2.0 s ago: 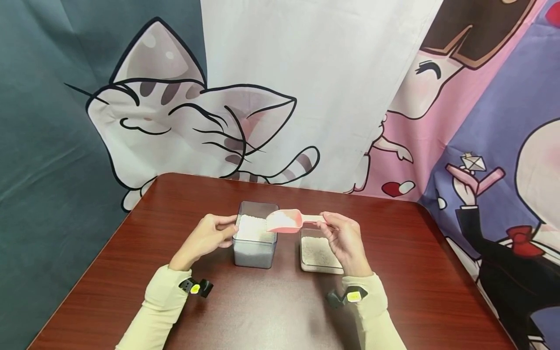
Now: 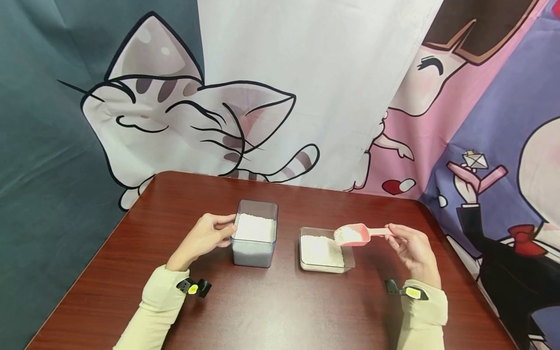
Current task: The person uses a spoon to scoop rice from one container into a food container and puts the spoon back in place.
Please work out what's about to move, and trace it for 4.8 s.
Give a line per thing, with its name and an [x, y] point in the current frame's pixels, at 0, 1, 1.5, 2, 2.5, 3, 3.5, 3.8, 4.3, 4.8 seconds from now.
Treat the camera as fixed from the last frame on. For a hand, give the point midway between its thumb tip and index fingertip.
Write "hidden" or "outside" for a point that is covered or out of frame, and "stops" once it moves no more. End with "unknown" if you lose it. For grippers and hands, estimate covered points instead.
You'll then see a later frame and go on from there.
pink plastic scoop: [360, 234] [360, 239] [358, 238] [354, 240] [353, 242] [352, 242] [349, 238] [349, 234] [348, 227] [347, 227]
right hand: [392, 227] [390, 227] [385, 225] [374, 228] [371, 229] [372, 229] [377, 223] [380, 220] stops

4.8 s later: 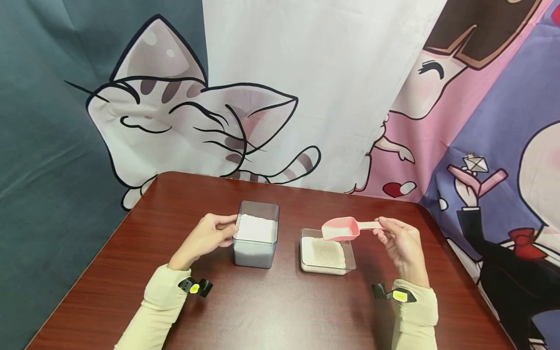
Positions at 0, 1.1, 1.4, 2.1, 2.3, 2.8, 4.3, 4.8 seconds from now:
pink plastic scoop: [348, 228] [320, 216] [307, 211] [270, 216] [268, 219] [265, 223] [260, 224] [265, 220]
right hand: [381, 219] [353, 204] [338, 198] [287, 195] [282, 198] [275, 205] [284, 210] [291, 209]

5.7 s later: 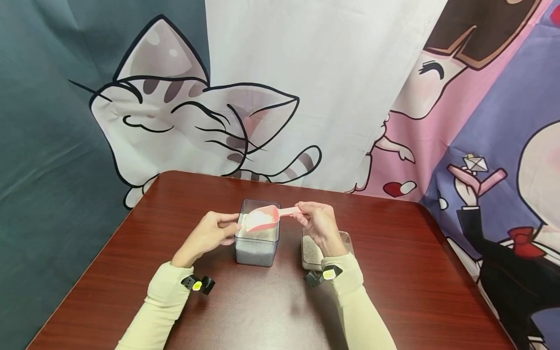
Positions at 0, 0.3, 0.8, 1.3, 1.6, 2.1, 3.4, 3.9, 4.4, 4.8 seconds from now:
pink plastic scoop: [270, 216] [278, 212] [306, 213] [334, 219] [346, 225] [366, 228] [374, 237] [368, 235] [362, 236] [359, 236]
right hand: [298, 205] [307, 201] [337, 205] [367, 213] [380, 218] [399, 224] [407, 228] [400, 224] [389, 224] [383, 225]

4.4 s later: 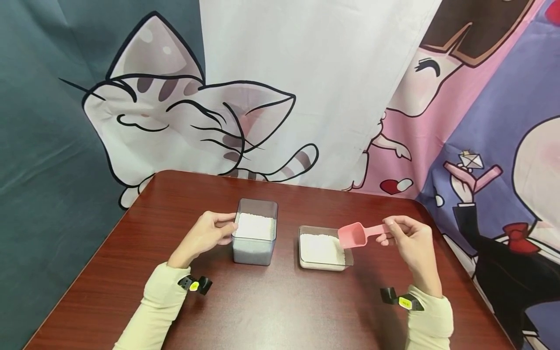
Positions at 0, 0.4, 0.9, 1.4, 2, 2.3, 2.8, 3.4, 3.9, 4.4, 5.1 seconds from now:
pink plastic scoop: [359, 234] [356, 234] [354, 235] [354, 235] [351, 229] [349, 229] [347, 228] [322, 219] [289, 209] [275, 209] [265, 221]
right hand: [386, 222] [380, 223] [377, 224] [380, 223] [383, 221] [382, 221] [378, 221] [354, 209] [318, 196] [292, 191] [279, 203]

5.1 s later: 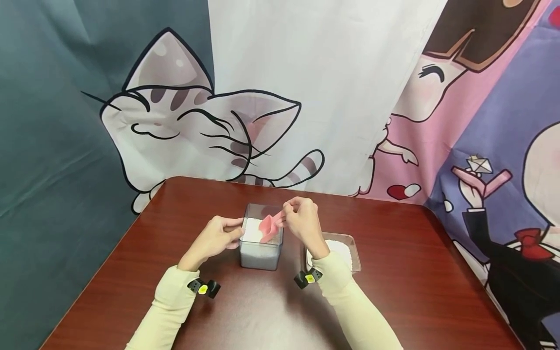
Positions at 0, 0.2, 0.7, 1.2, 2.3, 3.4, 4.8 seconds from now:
pink plastic scoop: [271, 225] [270, 226] [266, 228] [263, 228] [266, 224] [270, 221] [325, 219]
right hand: [284, 207] [283, 208] [276, 212] [278, 212] [292, 213] [296, 211] [355, 213]

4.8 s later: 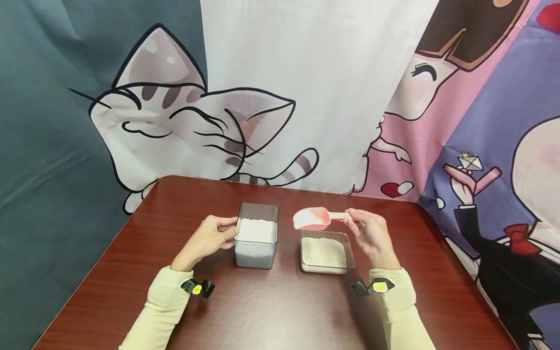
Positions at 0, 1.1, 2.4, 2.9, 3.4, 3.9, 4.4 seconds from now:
pink plastic scoop: [319, 218] [353, 237] [346, 238] [349, 237] [345, 238] stops
right hand: [349, 211] [384, 232] [369, 225] [363, 224] [356, 229] [356, 232] [362, 225]

